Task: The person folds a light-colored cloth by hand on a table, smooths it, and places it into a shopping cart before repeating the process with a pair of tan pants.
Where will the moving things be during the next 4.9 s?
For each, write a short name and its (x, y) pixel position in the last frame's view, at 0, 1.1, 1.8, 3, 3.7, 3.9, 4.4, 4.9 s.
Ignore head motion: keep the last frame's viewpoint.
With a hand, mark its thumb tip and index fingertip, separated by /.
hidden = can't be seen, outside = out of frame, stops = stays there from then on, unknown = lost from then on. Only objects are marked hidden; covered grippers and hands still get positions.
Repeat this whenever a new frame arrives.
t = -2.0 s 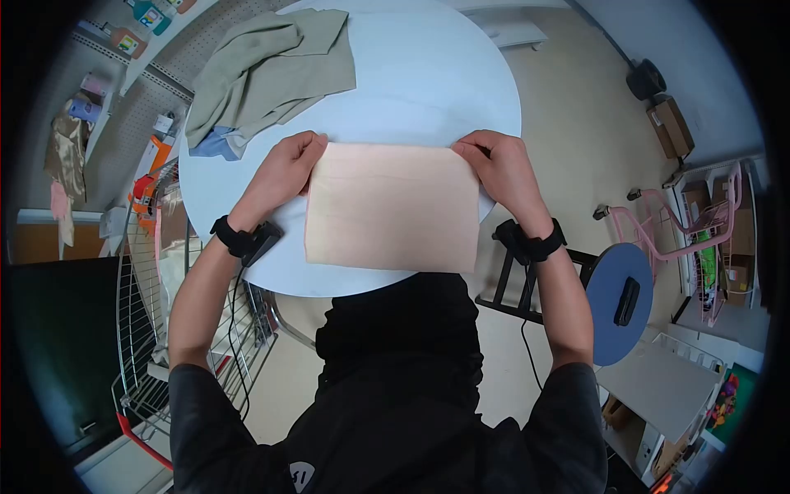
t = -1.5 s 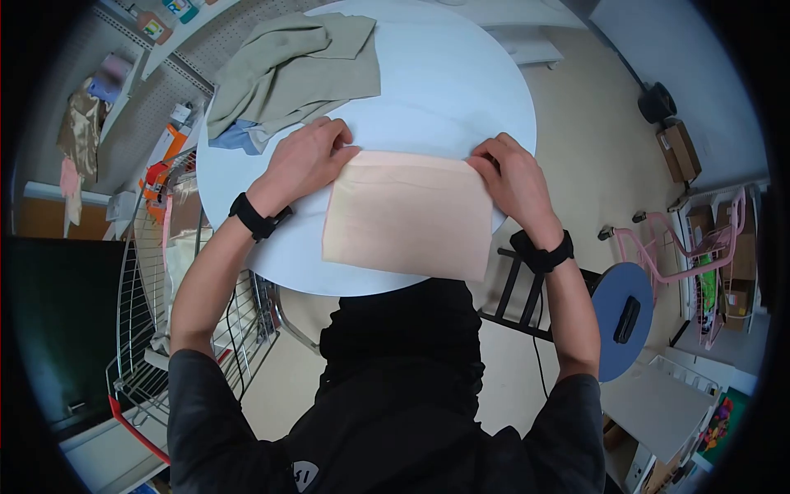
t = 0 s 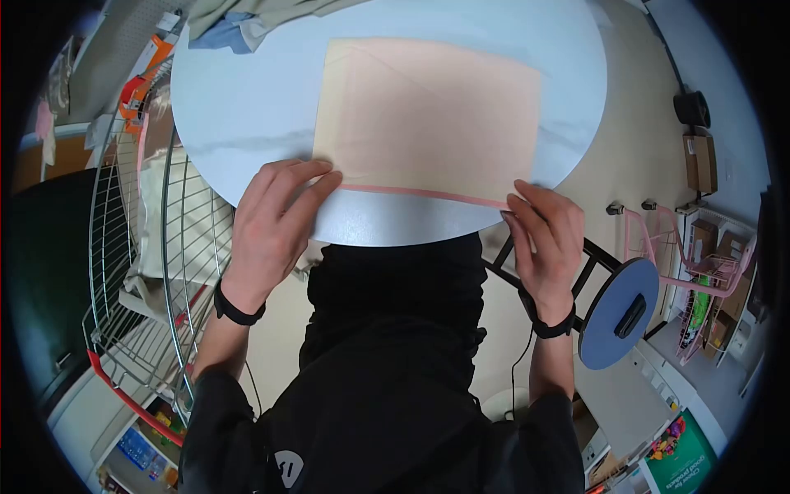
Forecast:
light peach folded cloth: (428, 120) (427, 118) (428, 128) (408, 139) (410, 130) (403, 135) (398, 184) (420, 275)
left hand: (312, 203)/(331, 177) (336, 217)/(359, 182) (400, 250)/(413, 175) (328, 75)/(327, 71) (403, 225)/(393, 126) (400, 243)/(382, 140) (321, 239)/(358, 208) (228, 251)/(233, 227)
right hand: (515, 216)/(518, 200) (502, 220)/(519, 195) (456, 238)/(453, 179) (500, 85)/(501, 71) (415, 232)/(435, 134) (427, 235)/(439, 136) (478, 237)/(455, 208) (518, 276)/(527, 230)

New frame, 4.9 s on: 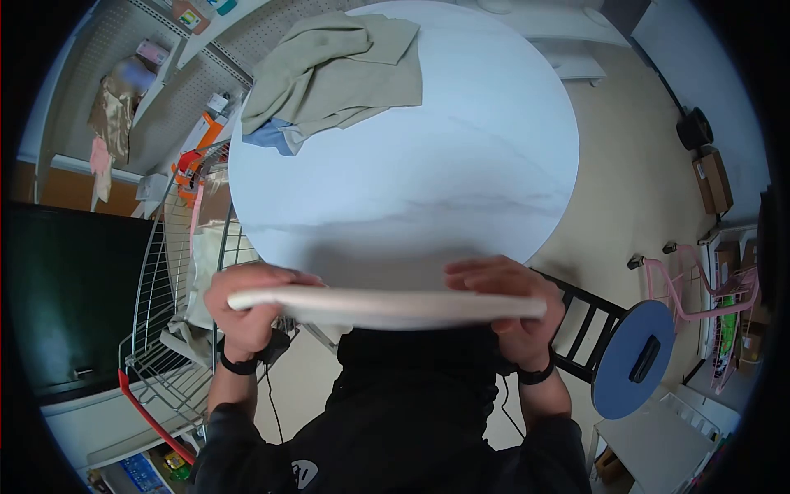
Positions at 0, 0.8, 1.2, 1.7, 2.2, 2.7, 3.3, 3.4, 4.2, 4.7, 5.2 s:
light peach folded cloth: (389, 306) (418, 254) (404, 246) (162, 188) (196, 189) (223, 199) (211, 203) stops
tan pants with barcode sticker: (339, 70) (339, 70) (339, 70) (339, 70) (339, 70) (339, 70) (339, 70) (339, 70) (365, 81) (465, 182) (430, 208)
left hand: (280, 292)/(285, 279) (319, 244)/(372, 228) (327, 236)/(339, 215) (136, 179)/(139, 174) (173, 182)/(171, 177) (221, 200)/(207, 194) (225, 136)/(226, 127) (231, 108)/(229, 95) (321, 38)/(371, 12) (400, 324)/(425, 277) (301, 309)/(334, 298)
right hand: (468, 314)/(468, 281) (491, 229)/(460, 226) (486, 235)/(463, 222) (472, 227)/(456, 205) (473, 227)/(463, 207) (460, 225)/(453, 208) (453, 230)/(445, 220) (454, 232)/(445, 222) (472, 235)/(466, 209) (589, 234)/(646, 222) (578, 247)/(556, 213)

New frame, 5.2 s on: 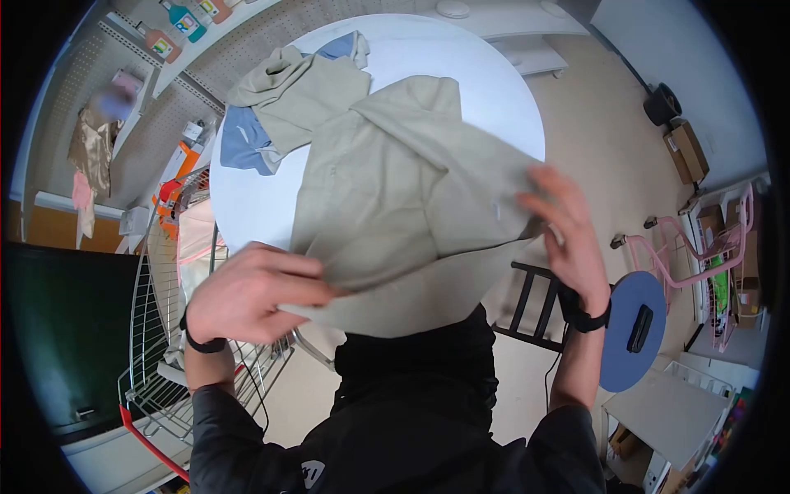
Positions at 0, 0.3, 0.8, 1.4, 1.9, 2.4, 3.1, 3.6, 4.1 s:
tan pants with barcode sticker: (407, 210) (400, 205) (373, 35) (359, 46) (371, 68) (386, 117) (379, 163) (381, 167) (383, 171)
left hand: (296, 313)/(326, 299) (276, 278)/(312, 245) unknown
right hand: (552, 227)/(526, 198) (516, 262)/(504, 231) (684, 26)/outside unknown

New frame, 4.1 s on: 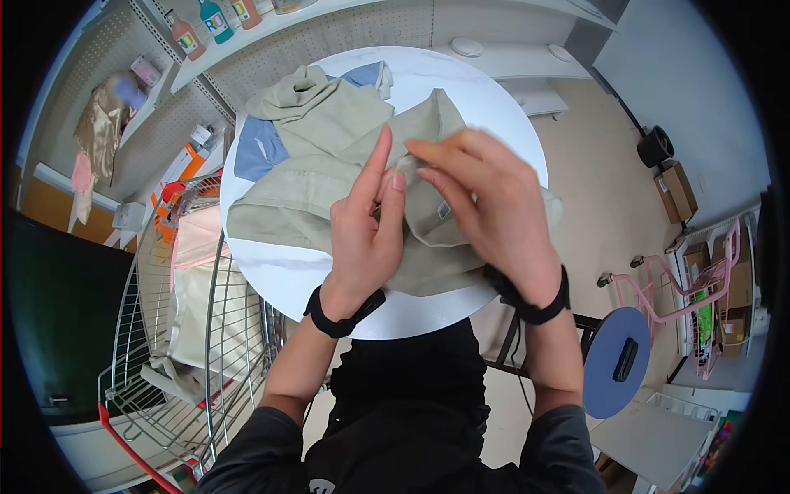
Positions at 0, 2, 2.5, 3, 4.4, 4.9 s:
tan pants with barcode sticker: (401, 204) hidden hidden hidden (654, 185) (588, 135)

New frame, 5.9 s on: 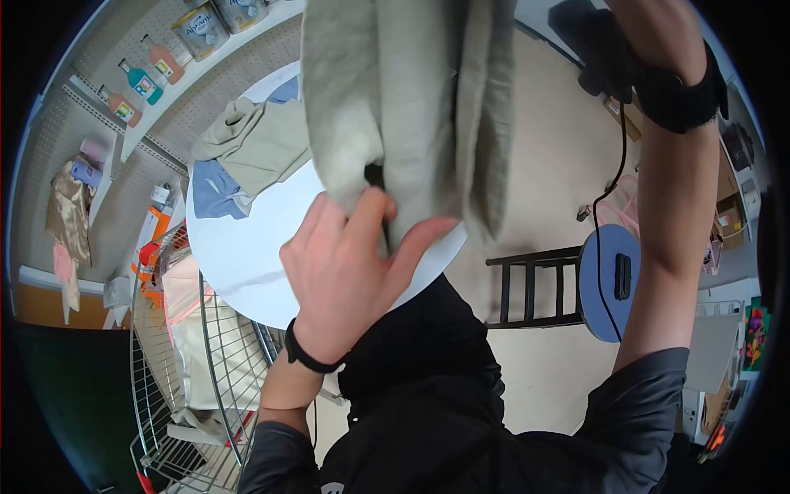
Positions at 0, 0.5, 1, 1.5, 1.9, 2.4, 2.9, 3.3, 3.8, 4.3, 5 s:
tan pants with barcode sticker: (413, 105) (406, 101) (437, 110) (412, 116) (416, 104) (408, 117) (430, 171) (418, 141) (413, 205) (413, 224) (412, 222)
left hand: (433, 221)/(381, 223) (387, 110)/(355, 124) (386, 164)/(358, 163) (252, 170)/(253, 138) (268, 158)/(266, 139) (299, 185)/(263, 166) (379, 268)/(364, 248) (251, 214)/(262, 197) (332, 277)/(335, 265) (384, 326)/(407, 300) (318, 307)/(337, 289)

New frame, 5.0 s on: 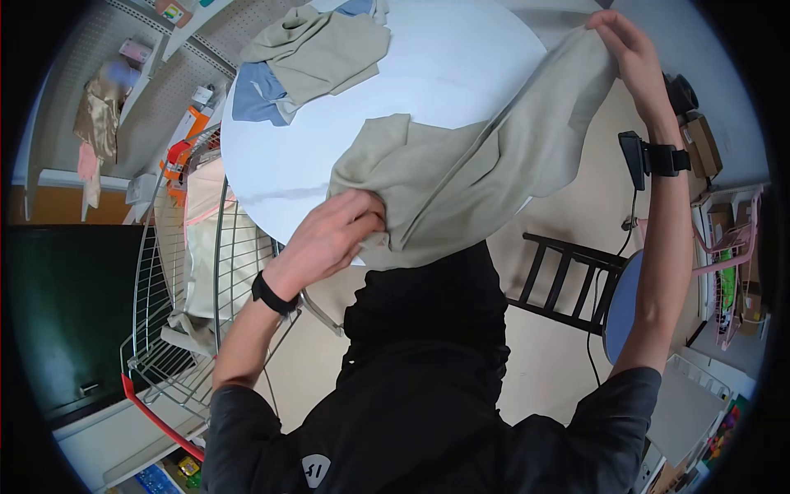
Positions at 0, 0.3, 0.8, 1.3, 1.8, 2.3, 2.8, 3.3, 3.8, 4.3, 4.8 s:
tan pants with barcode sticker: (475, 173) (462, 96) (433, 123) (426, 120) (429, 114) (417, 128) (405, 122) (426, 124) (459, 118) (442, 109) (440, 108)
left hand: (343, 238)/(370, 224) (278, 107)/(294, 92) (328, 203)/(331, 190) (309, 168)/(326, 150) (307, 113)/(310, 105) (299, 144)/(295, 130) (287, 128)/(297, 108) (302, 156)/(318, 131) (295, 142)/(297, 130) (295, 125)/(301, 119) (288, 117)/(290, 99)
right hand: (599, 27)/(591, 28) (597, 22)/(588, 20) (583, 53)/(572, 53) (575, 58)/(566, 58) (573, 61)/(565, 62) (555, 78)/(548, 81) (431, 185)/(412, 175) (354, 218)/(352, 211) (332, 163)/(323, 154) (316, 129)/(322, 118) (315, 132)/(328, 117)

